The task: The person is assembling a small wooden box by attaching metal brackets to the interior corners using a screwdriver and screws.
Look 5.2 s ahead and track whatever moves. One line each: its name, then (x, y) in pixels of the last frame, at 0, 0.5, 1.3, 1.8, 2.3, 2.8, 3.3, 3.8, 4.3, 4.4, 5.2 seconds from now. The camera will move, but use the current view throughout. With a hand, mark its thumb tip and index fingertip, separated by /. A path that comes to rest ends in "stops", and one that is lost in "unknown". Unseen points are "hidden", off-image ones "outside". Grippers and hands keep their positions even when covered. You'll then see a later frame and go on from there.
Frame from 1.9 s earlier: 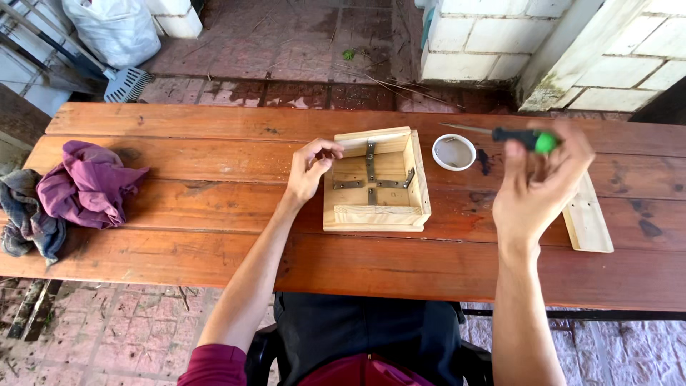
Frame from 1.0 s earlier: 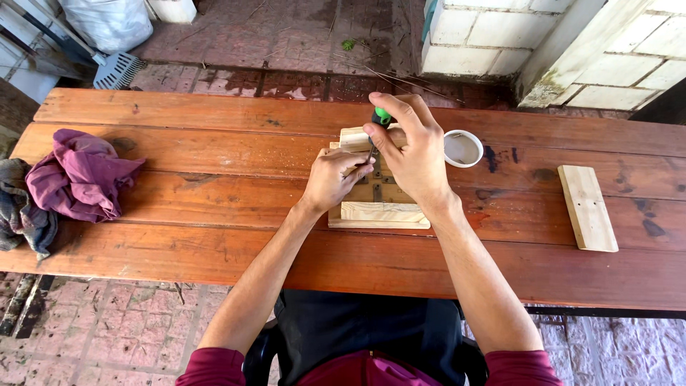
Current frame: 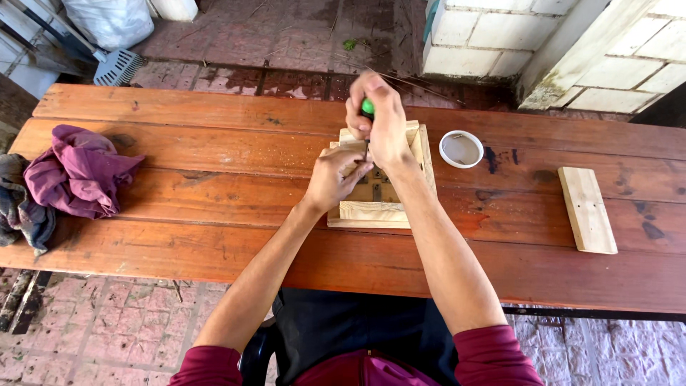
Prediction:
screwdriver with green and black handle: (368, 124) (358, 123) (358, 125) (362, 124) (364, 128) (365, 126) (366, 130) (370, 122) (480, 125) (461, 157) (452, 195)
left hand: (371, 165)/(369, 159) (369, 163)/(366, 158) (371, 158)/(373, 155) (366, 161)/(367, 156) (368, 161)/(361, 156) (366, 161)/(362, 158) (365, 165)/(361, 159) (365, 176)/(366, 157) (365, 177)/(366, 172) (366, 178)/(366, 174) (364, 175)/(360, 172)
right hand: (367, 80)/(358, 105) (357, 77)/(349, 96) (366, 87)/(340, 124) (375, 89)/(350, 92) (353, 150)/(361, 144) (353, 151)/(355, 144) (356, 148)/(355, 144) (367, 148)/(357, 137) (490, 162)/(484, 150) (473, 187)/(471, 177) (376, 167)/(375, 163)

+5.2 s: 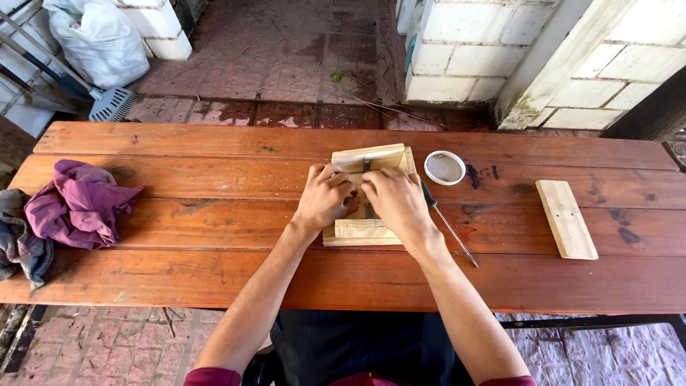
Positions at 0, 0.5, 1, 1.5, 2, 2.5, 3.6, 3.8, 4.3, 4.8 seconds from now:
screwdriver with green and black handle: (439, 212) (439, 212) (439, 212) (439, 212) (439, 212) (439, 212) (487, 123) (396, 142) (350, 154) (344, 157)
left hand: (355, 195)/(351, 193) (353, 195)/(349, 192) (348, 197)/(346, 191) (345, 180)/(346, 178) (349, 182)/(349, 183) (351, 187)/(346, 184) (335, 194)/(340, 181) (335, 180)/(346, 170) (346, 191)/(350, 186) (344, 194)/(346, 191)
right hand: (365, 186)/(364, 183) (365, 195)/(362, 191) (360, 196)/(361, 192) (360, 191)/(359, 190) (473, 156)/(471, 149) (452, 167)/(451, 164) (493, 116)/(505, 94) (403, 127)/(413, 93) (349, 143)/(355, 113) (339, 145)/(346, 119)

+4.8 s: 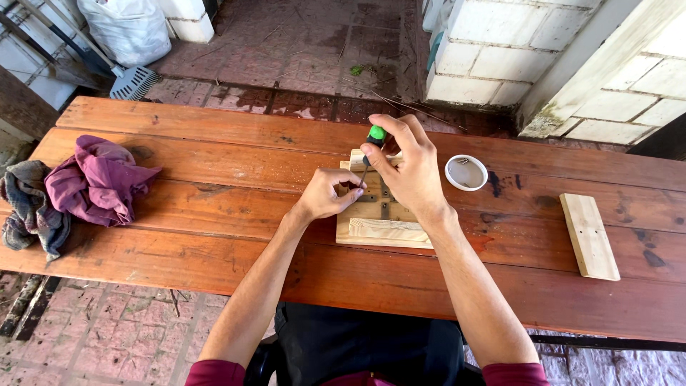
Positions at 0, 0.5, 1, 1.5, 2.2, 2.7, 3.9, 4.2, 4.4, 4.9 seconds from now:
screwdriver with green and black handle: (370, 155) (363, 162) (366, 156) (363, 154) (372, 159) (351, 155) (382, 158) (362, 152) (362, 152) (355, 154)
right hand: (365, 143)/(374, 117) (366, 126)/(347, 130) (365, 114)/(359, 126) (361, 112)/(352, 130) (381, 109)/(366, 132) (347, 111)/(336, 129) (389, 114)/(382, 134) (366, 119)/(359, 123) (375, 112)/(353, 135) (353, 113)/(345, 126)

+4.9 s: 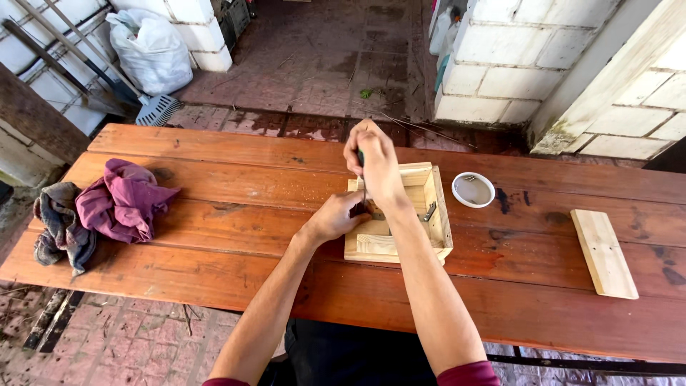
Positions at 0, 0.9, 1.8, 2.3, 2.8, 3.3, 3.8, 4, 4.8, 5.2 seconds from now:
screwdriver with green and black handle: (362, 174) (369, 170) (378, 174) (371, 173) (361, 171) (373, 176) (375, 173) (384, 174) (371, 175) (359, 169)
right hand: (360, 136)/(352, 148) (373, 125)/(351, 127) (382, 130)/(374, 145) (375, 129)/(363, 146) (367, 128)/(349, 135) (376, 131)/(370, 154) (389, 125)/(371, 140) (397, 131)/(387, 147) (370, 133)/(365, 149) (359, 125)/(350, 139)

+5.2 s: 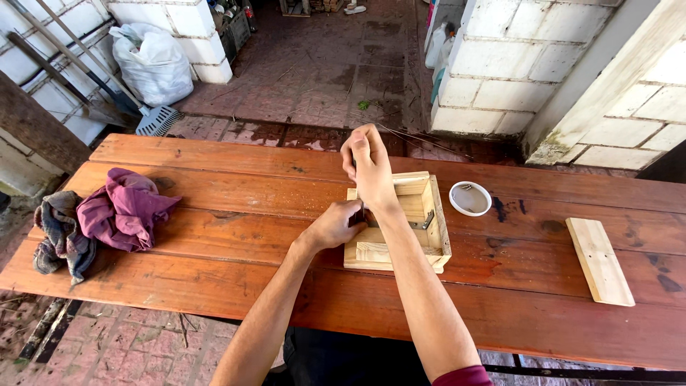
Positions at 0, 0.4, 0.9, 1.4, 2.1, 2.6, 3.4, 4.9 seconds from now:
screwdriver with green and black handle: (358, 177) (375, 178) (374, 181) (373, 181) (368, 180) (371, 184) (359, 180) (383, 181)
right hand: (358, 134)/(349, 148) (387, 133)/(372, 156) (379, 147)/(369, 155) (373, 140)/(370, 153) (373, 132)/(361, 150) (368, 142)/(370, 162) (354, 147)/(353, 161) (388, 136)/(383, 164)

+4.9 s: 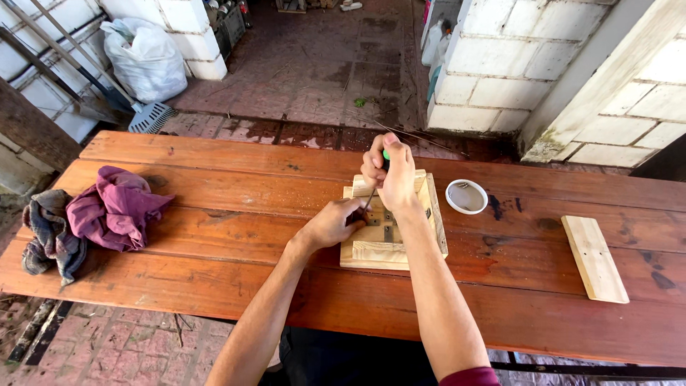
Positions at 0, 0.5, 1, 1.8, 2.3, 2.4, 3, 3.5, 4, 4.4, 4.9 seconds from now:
screwdriver with green and black handle: (379, 179) (363, 175) (367, 174) (352, 175) (341, 177) (340, 177) (367, 174) (348, 178) (352, 179) (363, 175) (358, 179)
right hand: (385, 134)/(380, 162) (370, 125)/(367, 134) (380, 124)/(358, 139) (354, 129)/(341, 140) (328, 144)/(324, 158) (327, 144)/(328, 152) (386, 126)/(360, 152) (347, 131)/(336, 145) (351, 132)/(345, 144) (373, 123)/(357, 143) (359, 135)/(358, 141)

